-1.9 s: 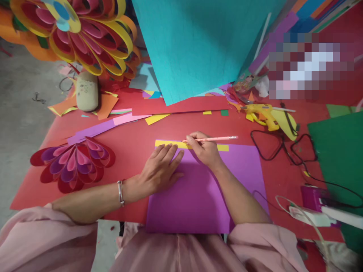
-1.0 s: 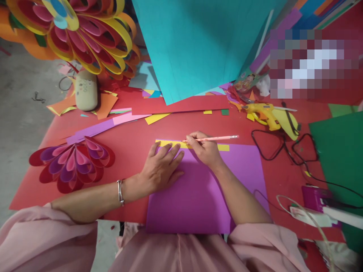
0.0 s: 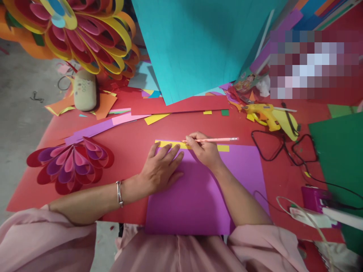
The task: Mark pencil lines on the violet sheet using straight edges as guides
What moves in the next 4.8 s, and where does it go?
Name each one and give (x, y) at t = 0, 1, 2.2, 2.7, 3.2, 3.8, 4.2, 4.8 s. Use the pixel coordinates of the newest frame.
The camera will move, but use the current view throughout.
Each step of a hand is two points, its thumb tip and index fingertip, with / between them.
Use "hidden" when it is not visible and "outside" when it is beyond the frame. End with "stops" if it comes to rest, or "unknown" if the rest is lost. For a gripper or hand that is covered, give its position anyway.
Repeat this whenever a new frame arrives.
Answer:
pink pencil: (211, 140) (220, 138) (220, 138) (221, 138) (226, 134) (221, 132) (223, 132) (231, 138)
yellow paper guide strip: (190, 146) (191, 146) (191, 146) (191, 146) (192, 146) (197, 148) (193, 146) (192, 144)
left hand: (181, 171)/(183, 155) (180, 171)/(183, 155) (181, 170)/(182, 154) (180, 170)/(183, 154) (180, 171)/(183, 154) (206, 174)/(198, 155) (206, 172)/(199, 153) (203, 171)/(200, 153)
right hand: (187, 137)/(187, 142) (197, 135)/(196, 143) (197, 136)/(196, 143) (198, 135)/(197, 143) (202, 131)/(200, 139) (202, 132)/(200, 138) (202, 132)/(200, 138) (208, 132)/(207, 138)

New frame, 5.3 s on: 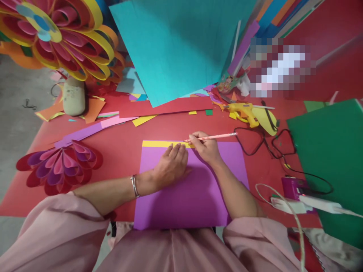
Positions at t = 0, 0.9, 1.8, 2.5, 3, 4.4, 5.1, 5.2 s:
pink pencil: (211, 138) (210, 137) (210, 137) (219, 135) (218, 135) (231, 137) (230, 139) (229, 139)
right hand: (190, 135)/(190, 141) (189, 136)/(189, 141) (189, 136)/(189, 142) (198, 134)/(197, 142) (198, 134)/(197, 141) (207, 132)/(206, 139) (207, 136)/(206, 142) (207, 136)/(206, 143)

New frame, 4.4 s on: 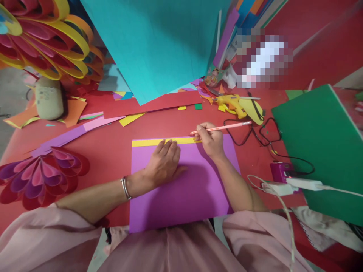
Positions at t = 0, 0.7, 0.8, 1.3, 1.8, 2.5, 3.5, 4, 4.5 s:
pink pencil: (220, 128) (220, 131) (219, 131) (219, 131) (219, 132) (222, 132) (227, 131) stops
right hand: (197, 125)/(197, 132) (198, 129)/(197, 136) (197, 130)/(197, 137) (197, 130)/(197, 137) (197, 129)/(197, 136) (200, 129)/(199, 137) (206, 129)/(204, 135) stops

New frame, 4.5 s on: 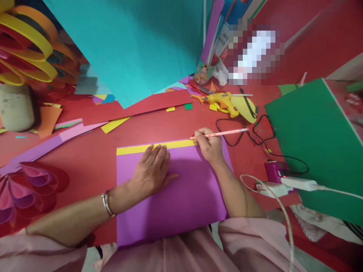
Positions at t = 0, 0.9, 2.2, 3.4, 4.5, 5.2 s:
pink pencil: (220, 134) (194, 153) (187, 164) (192, 183) (204, 187) (207, 184)
yellow paper guide strip: (161, 146) (161, 146) (163, 143) (163, 160) (177, 157) (182, 156)
large violet sheet: (175, 186) (174, 190) (175, 191) (159, 209) (161, 204) (161, 204)
left hand: (176, 173)/(170, 155) (176, 172)/(176, 156) (178, 187)/(186, 165) (176, 182)/(182, 177) (178, 183)/(183, 174) (178, 183)/(182, 171)
right hand: (196, 132)/(195, 139) (183, 146)/(184, 144) (176, 155)/(169, 151) (185, 171)/(183, 167) (197, 175)/(194, 166) (200, 173)/(198, 165)

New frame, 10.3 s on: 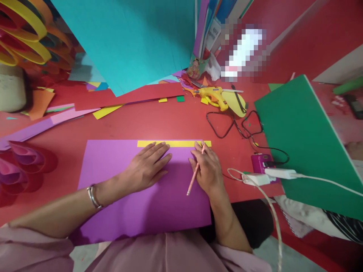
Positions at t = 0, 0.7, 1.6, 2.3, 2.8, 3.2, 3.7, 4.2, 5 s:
pink pencil: (196, 170) (197, 168) (198, 171) (204, 147) (194, 144) stops
left hand: (165, 169)/(172, 157) (169, 173)/(172, 156) (185, 179)/(181, 155) stops
right hand: (191, 159)/(190, 153) (192, 157)/(190, 153) (192, 159)/(190, 151) (187, 131)/(180, 128) (181, 134)/(180, 129) (181, 138)/(183, 128) stops

